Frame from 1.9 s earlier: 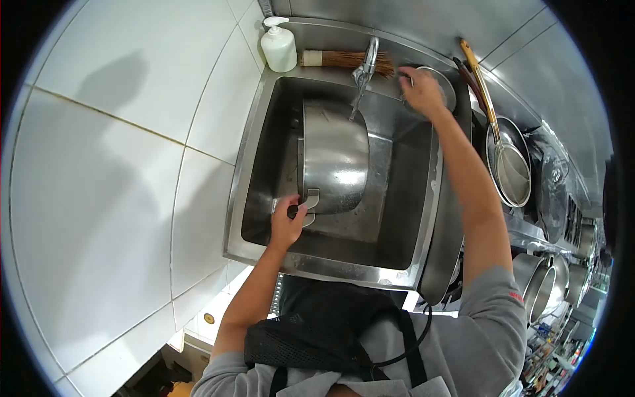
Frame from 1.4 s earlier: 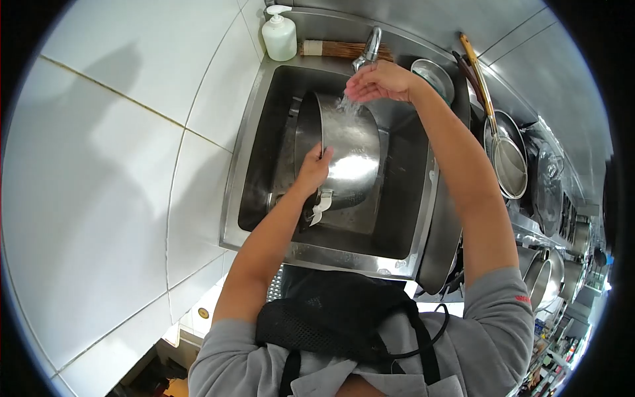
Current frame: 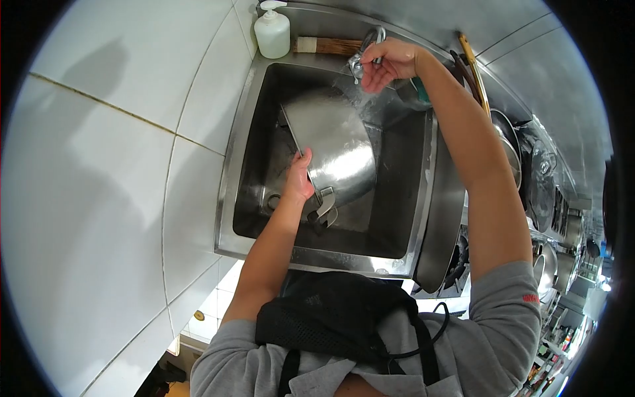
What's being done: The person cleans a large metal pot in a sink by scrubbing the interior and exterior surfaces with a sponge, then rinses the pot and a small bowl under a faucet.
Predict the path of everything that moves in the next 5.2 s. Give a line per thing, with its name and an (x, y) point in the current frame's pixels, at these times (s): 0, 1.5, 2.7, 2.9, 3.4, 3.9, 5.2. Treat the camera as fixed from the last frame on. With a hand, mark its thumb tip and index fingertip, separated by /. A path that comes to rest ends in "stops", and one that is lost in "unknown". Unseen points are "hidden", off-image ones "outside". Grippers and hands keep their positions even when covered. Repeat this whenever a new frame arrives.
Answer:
large metal pot with black handles: (329, 150) (355, 155) (353, 151) (352, 151) (352, 150) (348, 151) (347, 145)
left hand: (307, 143)/(311, 139) (343, 107)/(352, 111) (365, 81)/(363, 86) (367, 84)/(351, 89) (330, 99)/(337, 113) (322, 92)/(321, 106) (322, 102)/(333, 108)
right hand: (362, 57)/(368, 69) (349, 207)/(361, 205) (378, 77)/(371, 83) (383, 99)/(378, 98) (369, 70)/(358, 68) (362, 85)/(356, 92) (377, 59)/(379, 75)

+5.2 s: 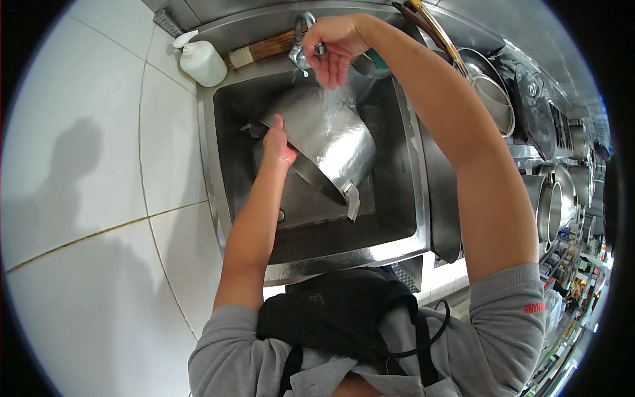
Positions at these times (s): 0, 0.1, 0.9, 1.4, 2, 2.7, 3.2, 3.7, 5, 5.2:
large metal pot with black handles: (319, 144) (320, 142) (315, 148) (337, 149) (309, 130) (316, 137) (334, 169) (316, 194) (392, 170) (406, 164)
left hand: (277, 111)/(292, 111) (272, 109)/(285, 110) (317, 115)/(329, 122) (350, 63)/(353, 65) (263, 169)/(260, 171) (282, 188)/(282, 192) (256, 206)/(259, 209) (189, 277)/(220, 277) (230, 165)/(244, 170) (248, 146)/(260, 155)
right hand: (307, 52)/(317, 68) (308, 52)/(318, 68) (338, 189)/(361, 169) (367, 171)/(378, 177) (353, 112)/(371, 117) (343, 102)/(361, 103) (374, 72)/(383, 81) (352, 75)/(362, 85) (508, 71)/(509, 72) (554, 108)/(541, 73)

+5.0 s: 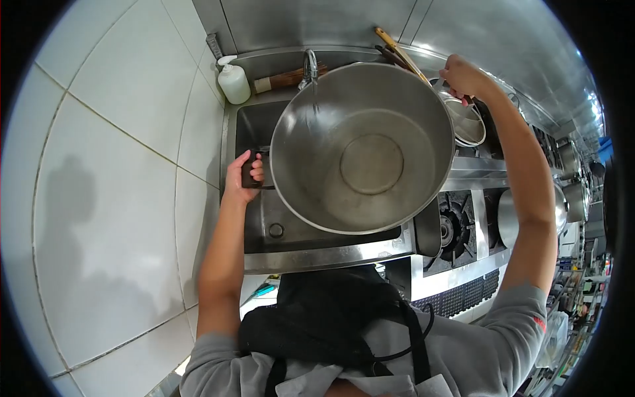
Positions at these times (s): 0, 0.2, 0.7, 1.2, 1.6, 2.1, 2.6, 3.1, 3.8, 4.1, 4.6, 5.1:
large metal pot with black handles: (363, 149) (371, 139) (376, 131) (313, 160) (299, 172) (290, 161) (307, 152) (299, 155) (287, 162) (295, 146) (363, 146) (356, 151)
left hand: (246, 147)/(256, 153) (261, 140)/(269, 149) (272, 125)/(272, 137) (199, 186)/(221, 195) (260, 203)/(264, 212) (318, 221)/(306, 217) (329, 226)/(319, 220) (288, 178)/(286, 184) (277, 162)/(276, 170) (211, 147)/(222, 157) (285, 142)/(280, 149) (296, 104)/(291, 101)
right hand: (441, 68)/(447, 71) (459, 66)/(452, 52) (476, 57)/(469, 39) (367, 79)/(372, 81) (330, 122)/(340, 121) (331, 132)/(328, 143) unknown

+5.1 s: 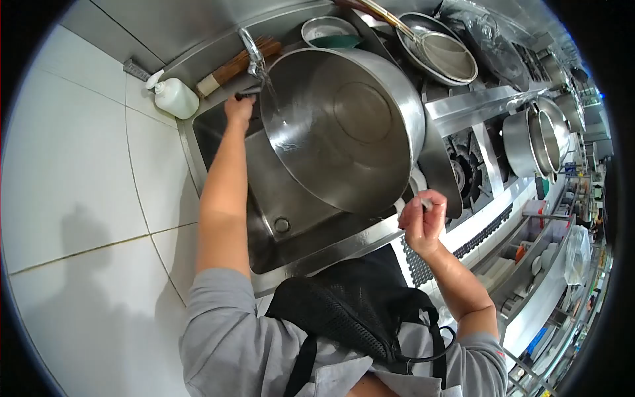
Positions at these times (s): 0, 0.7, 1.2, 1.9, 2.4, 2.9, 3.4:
large metal pot with black handles: (342, 129) (325, 125) (294, 160) (285, 147) (282, 148) (303, 166) (306, 156)
left hand: (253, 92)/(246, 90) (235, 93)/(228, 87) (205, 116)/(195, 120) (367, 213)/(357, 194) (366, 214)/(358, 197) (236, 119)/(228, 122) (245, 125)/(235, 123)
right hand: (412, 201)/(417, 193) (393, 212)/(396, 195) (383, 155)/(388, 146) (334, 147)/(322, 161) (337, 144)/(326, 156) (368, 164)/(368, 171) (360, 156)/(360, 162)

